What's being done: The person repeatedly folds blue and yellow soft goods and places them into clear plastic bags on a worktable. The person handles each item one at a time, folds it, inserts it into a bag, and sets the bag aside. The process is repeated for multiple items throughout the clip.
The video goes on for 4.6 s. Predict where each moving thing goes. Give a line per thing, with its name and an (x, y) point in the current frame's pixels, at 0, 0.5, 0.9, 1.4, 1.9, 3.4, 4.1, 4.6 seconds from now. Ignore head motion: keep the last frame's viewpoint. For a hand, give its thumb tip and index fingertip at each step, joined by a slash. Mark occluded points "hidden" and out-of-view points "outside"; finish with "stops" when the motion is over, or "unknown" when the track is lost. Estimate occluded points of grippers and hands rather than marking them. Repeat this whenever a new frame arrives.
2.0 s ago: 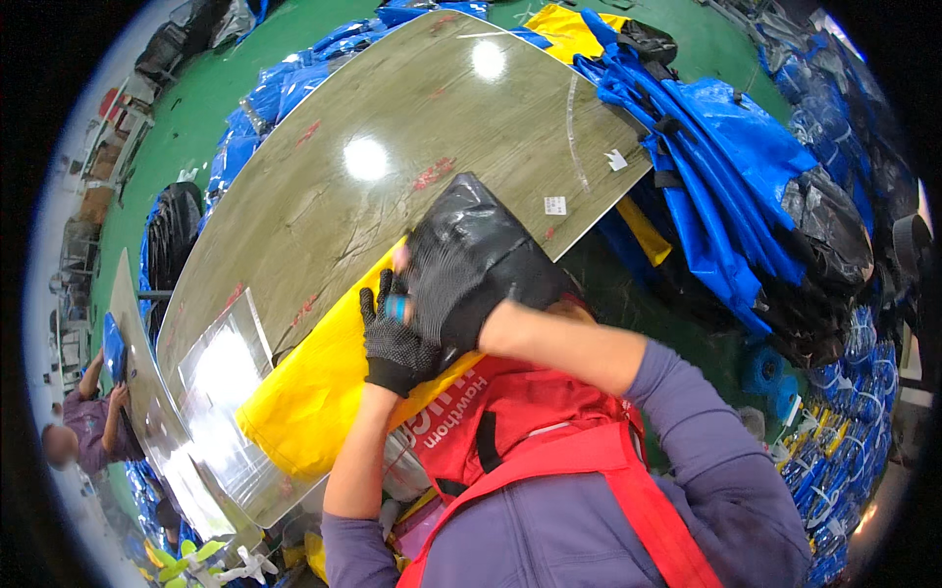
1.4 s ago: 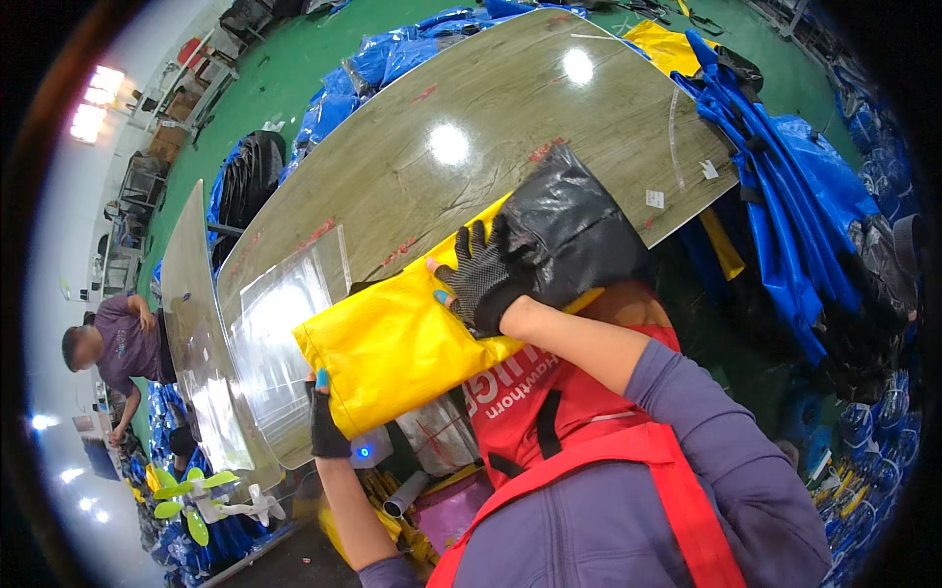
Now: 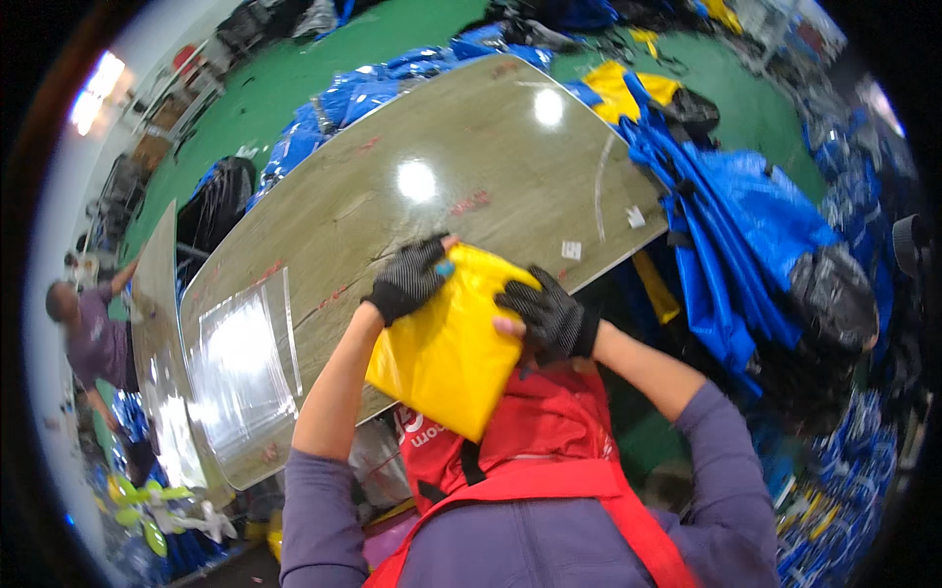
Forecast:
yellow and black tarp bag: (449, 338) (468, 302) (494, 289) (534, 324) (455, 370) (448, 410) (485, 402) (473, 400)
clear plastic bag: (243, 360) (243, 360) (326, 312) (344, 313) (351, 312) (429, 264) (457, 271) (449, 319)
left hand: (447, 267)/(453, 240) (398, 341)/(388, 334) (411, 341)/(388, 312) (405, 336)/(396, 329) (391, 335)/(387, 329) (386, 387)/(380, 377) (407, 392)/(415, 385) (428, 453)/(430, 419)
right hand: (513, 339)/(491, 318) (523, 300)/(515, 280) (548, 290)/(538, 275) (578, 308)/(569, 286) (509, 374)/(498, 334) (530, 351)/(522, 363) (534, 365)/(522, 358) (527, 452)/(527, 416)

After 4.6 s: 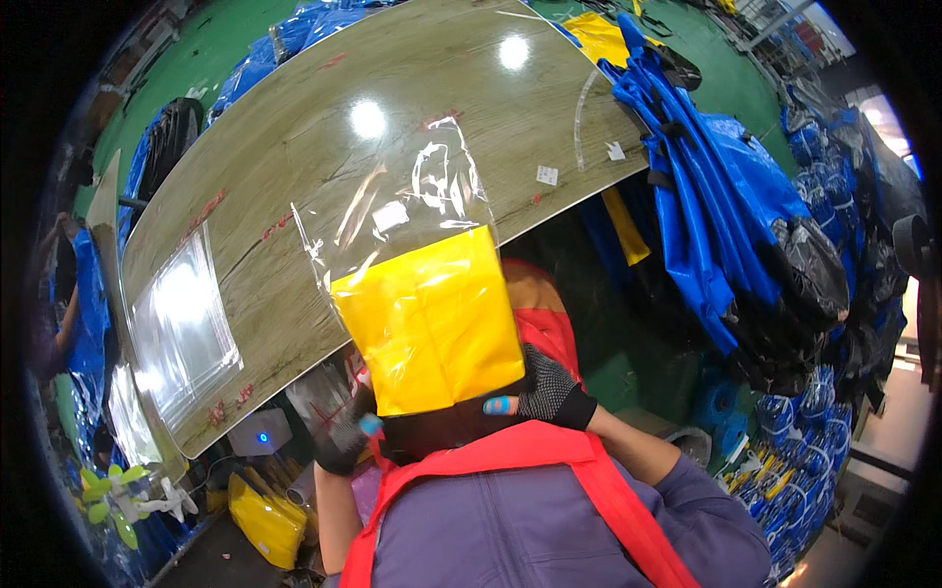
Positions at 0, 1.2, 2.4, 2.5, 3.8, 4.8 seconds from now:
yellow and black tarp bag: (434, 338) (447, 340) (381, 295) (385, 297) (420, 345) (426, 344)
clear plastic bag: (405, 250) (431, 315) (399, 332) (398, 337) (417, 338) (417, 322)
left hand: (387, 400)/(386, 361) (376, 359)/(366, 329) (277, 325)/(258, 259) (296, 318)/(267, 261) (297, 272)/(302, 276) (324, 289)/(337, 285)
right hand: (496, 396)/(493, 356) (493, 312)/(484, 289) (453, 263)/(449, 171) (452, 280)/(447, 181) (459, 202)/(463, 213) (427, 199)/(410, 194)

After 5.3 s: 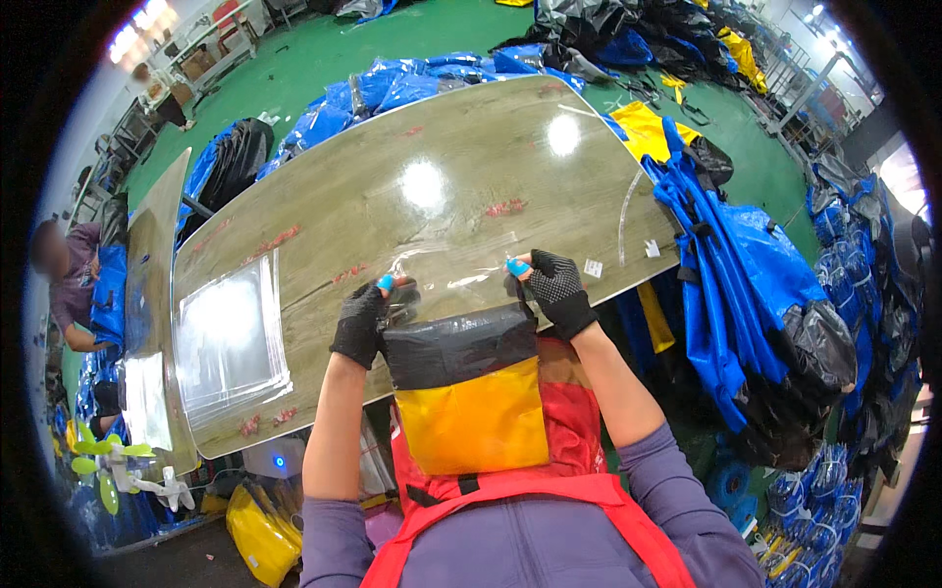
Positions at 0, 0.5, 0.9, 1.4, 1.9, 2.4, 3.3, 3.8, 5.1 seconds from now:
yellow and black tarp bag: (468, 390) (479, 370) (478, 369) (466, 368) (482, 380) (418, 298) hidden hidden hidden
clear plastic bag: (465, 370) (476, 351) (475, 351) (463, 359) (481, 373) (414, 290) hidden hidden hidden
blue and black tarp bag: (773, 279) (773, 279) (773, 279) (773, 279) (773, 279) (804, 295) (501, 263) (398, 287) (389, 296)
thin white adhesive backing strip: hidden (432, 258) (428, 246) (513, 229) (565, 143) stops
left hand: (377, 282)/(393, 281) (389, 242)/(408, 237) (392, 275)/(407, 267) (342, 271)/(361, 265) (366, 335)/(371, 312) (344, 248)/(355, 234) (282, 252)/(284, 241) (235, 319)/(225, 315) (521, 298)/(506, 245)
right hand: (520, 262)/(518, 269) (421, 242)/(417, 235) (448, 214)/(446, 204) (530, 227)/(508, 229) (546, 327)/(539, 309) (736, 221)/(740, 220) (558, 459)/(525, 446) (623, 208)/(632, 192) (599, 267)/(602, 258)

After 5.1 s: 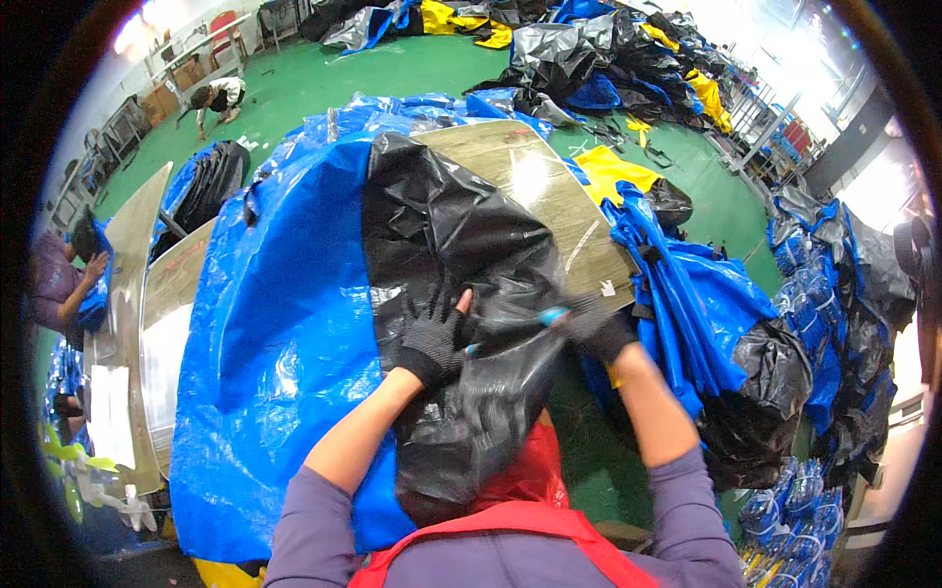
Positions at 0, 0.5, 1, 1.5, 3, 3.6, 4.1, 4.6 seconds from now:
blue and black tarp bag: (353, 331) (380, 323) (399, 320) (389, 331) (419, 316) (423, 334) (450, 336) (439, 320)
left hand: (479, 337)/(466, 286) (499, 340)/(505, 283) (507, 342)/(498, 296) (442, 323)/(438, 306) (422, 377)/(423, 341) (295, 293)/(283, 296) (399, 335)/(397, 290) (460, 347)/(481, 323)
right hand: (554, 307)/(558, 299) (506, 237)/(523, 203) (551, 374)/(560, 345) (496, 246)/(507, 208) (502, 310)/(497, 303) (511, 318)/(514, 277) (523, 341)/(516, 293) (522, 309)/(526, 298)

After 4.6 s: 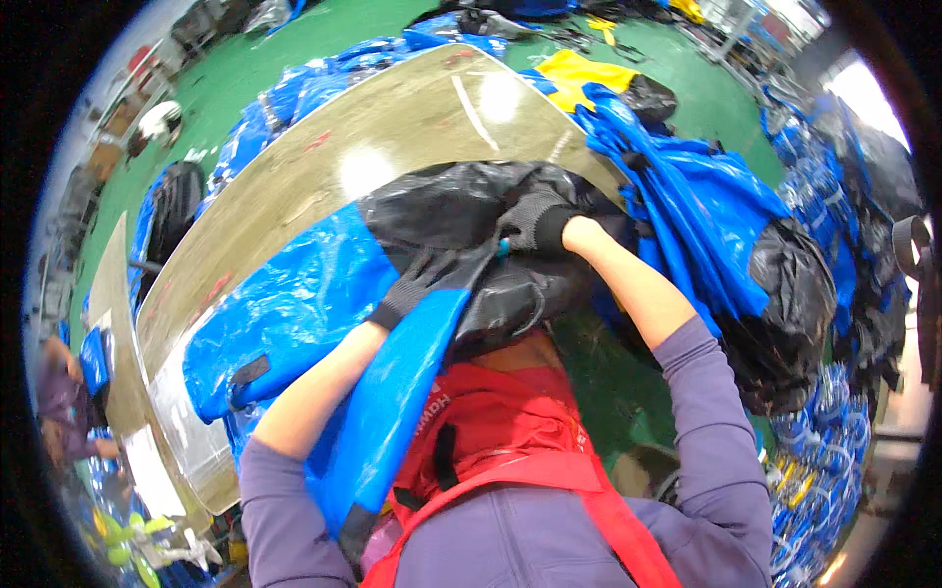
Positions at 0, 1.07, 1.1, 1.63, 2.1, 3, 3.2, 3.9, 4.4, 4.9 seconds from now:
blue and black tarp bag: (397, 301) (374, 308) (373, 307) (393, 290) (387, 275) (366, 323) (382, 327) (376, 322) (407, 306) (331, 361)
left hand: (444, 305)/(461, 274) (279, 369)/(272, 340) (318, 350)/(331, 312) (435, 359)/(426, 292) (435, 299)/(442, 263) (236, 478)/(241, 472) (244, 422)/(247, 435) (440, 295)/(420, 246) (481, 297)/(461, 243) (419, 397)/(421, 358)
right hand: (500, 252)/(504, 236) (477, 242)/(513, 220) (476, 242)/(512, 221) (485, 317)/(467, 265) (496, 262)/(494, 244) (469, 190)/(496, 186) (479, 211)/(509, 204) (449, 266)/(434, 219) (568, 212)/(583, 191) (393, 359)/(374, 330)

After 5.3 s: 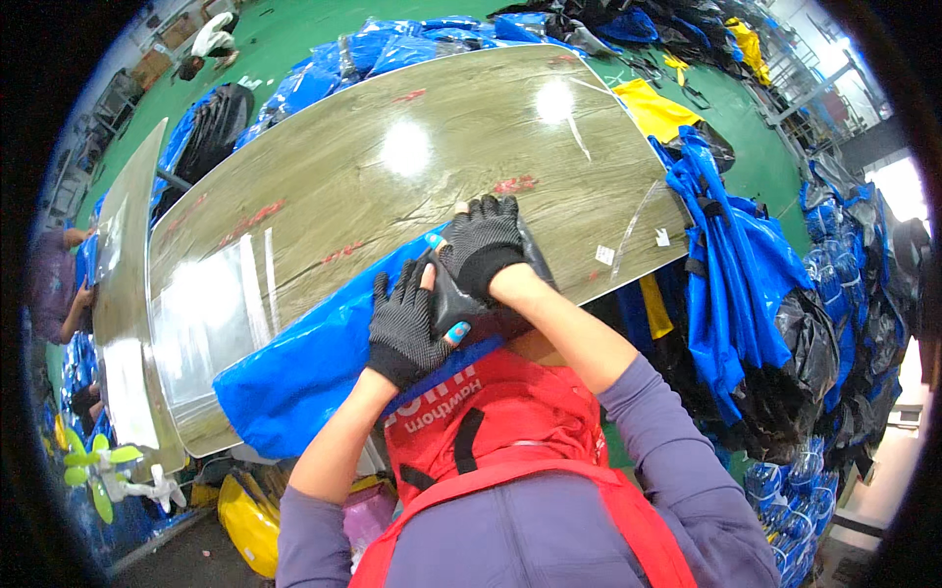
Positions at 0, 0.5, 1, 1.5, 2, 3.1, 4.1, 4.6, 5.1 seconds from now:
blue and black tarp bag: (383, 338) (386, 335) (437, 274) (444, 273) (459, 273) (464, 258) (482, 255) (465, 301) (491, 311)
left hand: (462, 328)/(431, 265) (265, 406)/(238, 403) (420, 355)/(405, 294) (466, 281)/(451, 231) (467, 307)/(436, 254) (506, 317)/(501, 237) (499, 308)/(486, 237) (447, 237)/(450, 199) (457, 366)/(438, 357)
right hand: (436, 261)/(454, 224) (354, 346)/(341, 307) (392, 363)/(379, 327) (439, 354)/(435, 324) (479, 246)/(459, 219) (508, 228)/(523, 189) (500, 270)/(505, 230) (516, 338)/(496, 279) (535, 308)/(525, 295)

